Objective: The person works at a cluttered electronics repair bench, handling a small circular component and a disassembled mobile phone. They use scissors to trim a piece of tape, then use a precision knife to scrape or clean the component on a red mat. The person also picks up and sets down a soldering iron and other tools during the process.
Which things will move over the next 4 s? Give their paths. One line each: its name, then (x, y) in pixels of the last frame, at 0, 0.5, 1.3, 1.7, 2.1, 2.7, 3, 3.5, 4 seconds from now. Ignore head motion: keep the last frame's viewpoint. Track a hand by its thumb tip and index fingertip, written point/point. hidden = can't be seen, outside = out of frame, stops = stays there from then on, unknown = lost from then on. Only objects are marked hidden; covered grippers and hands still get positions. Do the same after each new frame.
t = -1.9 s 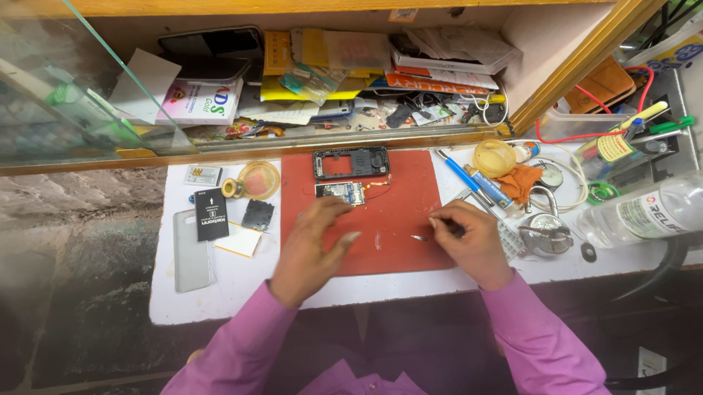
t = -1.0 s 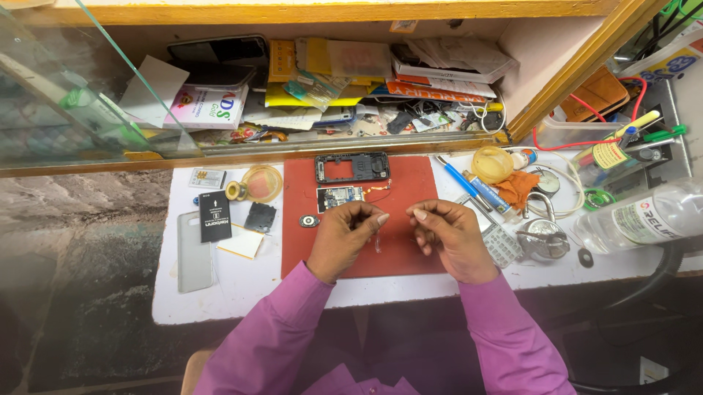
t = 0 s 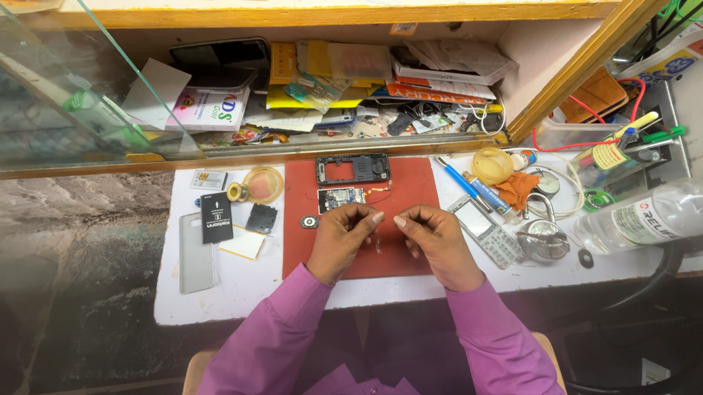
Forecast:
thin wire strand: (389, 217) (388, 217) (380, 244) (380, 253) (379, 251) (391, 237) (392, 238) (394, 233) (396, 229)
left hand: (378, 217)/(381, 222) (378, 215)/(378, 221) (368, 245)/(370, 252) (368, 255)/(368, 260) (367, 255)/(368, 260) (345, 242)/(346, 237) (381, 252)/(363, 224) (388, 235)/(387, 238) (384, 231)/(385, 234)
right hand: (400, 221)/(398, 227) (399, 221)/(396, 226) (394, 246)/(391, 249) (392, 253)/(390, 255) (393, 250)/(391, 252) (400, 239)/(398, 239) (400, 240)/(397, 239) (403, 239)/(397, 238) (409, 233)/(401, 231)

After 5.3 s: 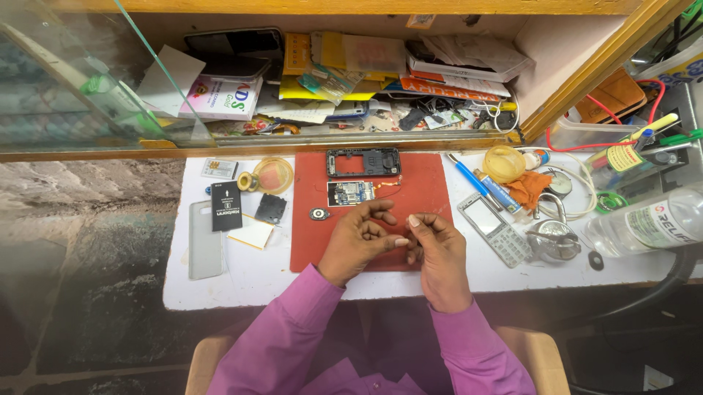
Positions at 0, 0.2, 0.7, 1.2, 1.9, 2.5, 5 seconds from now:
thin wire strand: (410, 221) (407, 223) (401, 219) (398, 219) (396, 216) (388, 213) hidden
left hand: (399, 242)/(392, 205) (399, 228)/(397, 220) (392, 220)/(393, 221) (387, 218)/(390, 217) (385, 219)/(389, 218) (381, 216)/(382, 215) (371, 226)/(369, 226)
right hand: (416, 220)/(410, 221) (411, 223)/(406, 222) (409, 223)/(404, 223) (408, 224)/(402, 225) (407, 222)/(402, 227) (445, 230)/(437, 224) (627, 69)/(614, 54)

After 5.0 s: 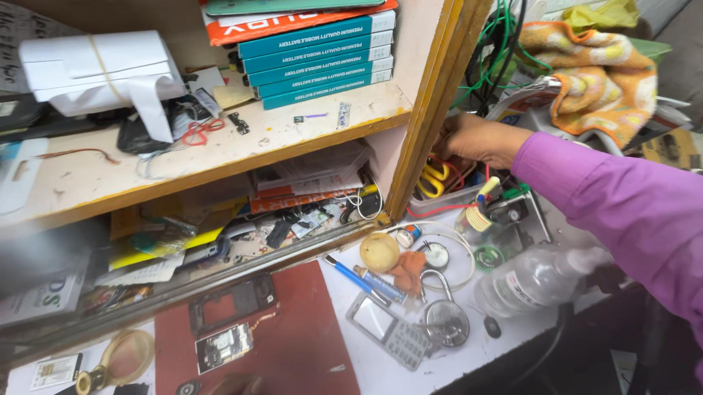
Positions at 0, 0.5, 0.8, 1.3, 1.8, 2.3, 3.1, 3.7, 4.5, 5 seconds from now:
yellow-handled scissors: (432, 179) (445, 167) (465, 148) (471, 160) (460, 183) (476, 141) (469, 193) (474, 186) (482, 177) (535, 127)
right hand: (438, 164)/(426, 150) (439, 137)/(440, 124) (463, 122)/(467, 115) (478, 152)/(471, 142) (457, 166)/(465, 156) (474, 114)/(479, 111) (446, 177)/(435, 168) (451, 177)/(448, 163) (455, 142)/(455, 122) (526, 148)/(536, 136)

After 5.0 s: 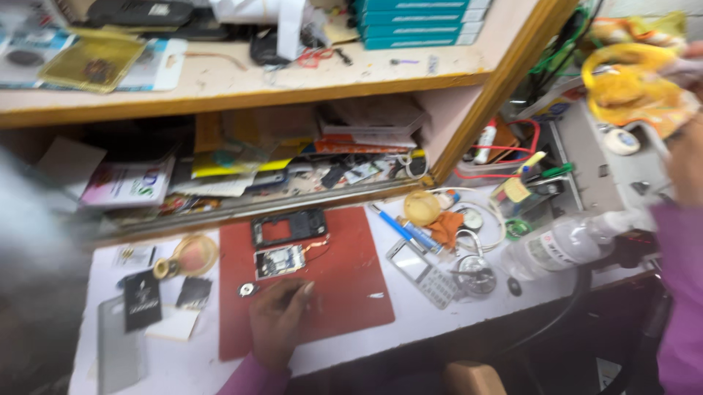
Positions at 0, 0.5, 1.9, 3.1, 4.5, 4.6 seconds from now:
yellow-handled scissors: (626, 71) hidden (359, 355) (460, 242) (413, 296) (413, 296)
thin wire strand: hidden hidden (313, 292) (309, 277) (313, 285) (312, 284)
left hand: (308, 289)/(311, 289) (296, 278)/(301, 280) (305, 297)/(305, 292) (301, 282)/(310, 287) (296, 291)/(304, 293) (293, 292)/(299, 293)
right hand: (609, 94)/(620, 85) (416, 366)/(421, 351) (381, 368)/(389, 318) (470, 244)/(483, 228) (328, 283)/(328, 289) (330, 282)/(329, 287)

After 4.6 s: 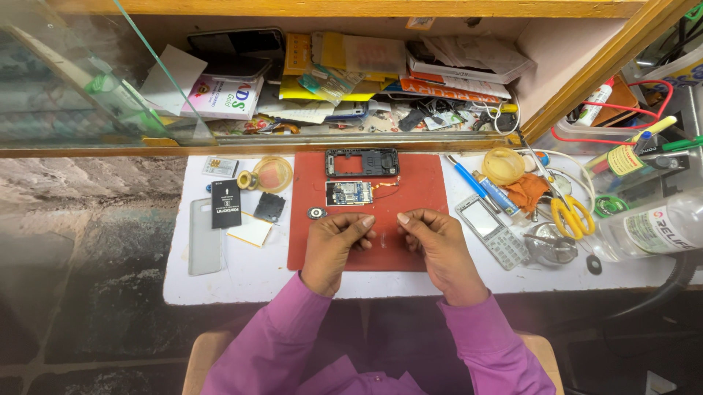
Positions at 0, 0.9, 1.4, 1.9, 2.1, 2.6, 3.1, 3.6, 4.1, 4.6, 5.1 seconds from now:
flux paste tube: (498, 195) (498, 195) (498, 195) (498, 195) (498, 195) (498, 195) (507, 190) (528, 175) (460, 188) (458, 190) (436, 187)
orange cloth: (527, 191) (527, 191) (527, 191) (527, 191) (527, 191) (527, 191) (527, 191) (527, 191) (527, 191) (472, 226) (461, 230)
thin wire strand: (387, 217) (391, 226) (394, 238) (389, 238) (391, 236) hidden hidden hidden hidden hidden hidden
left hand: (368, 221)/(372, 223) (372, 231)/(379, 231) (386, 237)/(391, 234) (373, 237)/(371, 237) (373, 235)/(370, 237) (375, 236)/(374, 229) (364, 231)/(362, 206) (370, 235)/(368, 215) (482, 299)/(480, 278) (485, 292)/(476, 263) (489, 289)/(475, 257)
right hand: (405, 218)/(402, 224) (409, 224)/(412, 218) (401, 246)/(401, 242) (405, 242)/(404, 242) (407, 239)/(408, 239) (525, 202)/(534, 193) (513, 203)/(517, 184) (529, 178)/(525, 164) (476, 181)/(468, 179) (477, 181)/(470, 181) (453, 182)/(445, 179)

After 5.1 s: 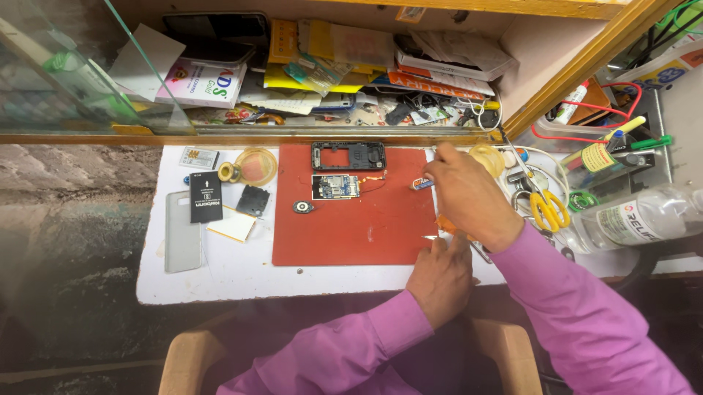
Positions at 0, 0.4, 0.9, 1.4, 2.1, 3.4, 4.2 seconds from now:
small round phone speaker: (302, 206) (302, 206) (302, 206) (302, 206) (301, 209) (346, 234) (347, 238)
flux paste tube: (424, 183) (492, 161) (497, 167) (489, 170) stops
orange cloth: (448, 225) (457, 206) (467, 193) stops
small metal blade: (431, 237) (431, 237) (431, 237) (431, 237) (427, 239) (442, 242) (354, 243)
left hand: (473, 283)/(460, 253) (488, 259)/(474, 229) (465, 277)/(457, 258) (307, 260)/(305, 255) (302, 218)/(294, 200) (344, 226)/(349, 223) (348, 230)/(349, 223)
right hand: (441, 178)/(432, 175) (511, 164)/(501, 155) (509, 182)/(502, 168) (499, 199)/(504, 182) (430, 242)/(432, 235) (448, 230)/(448, 228) (361, 249)/(359, 243)

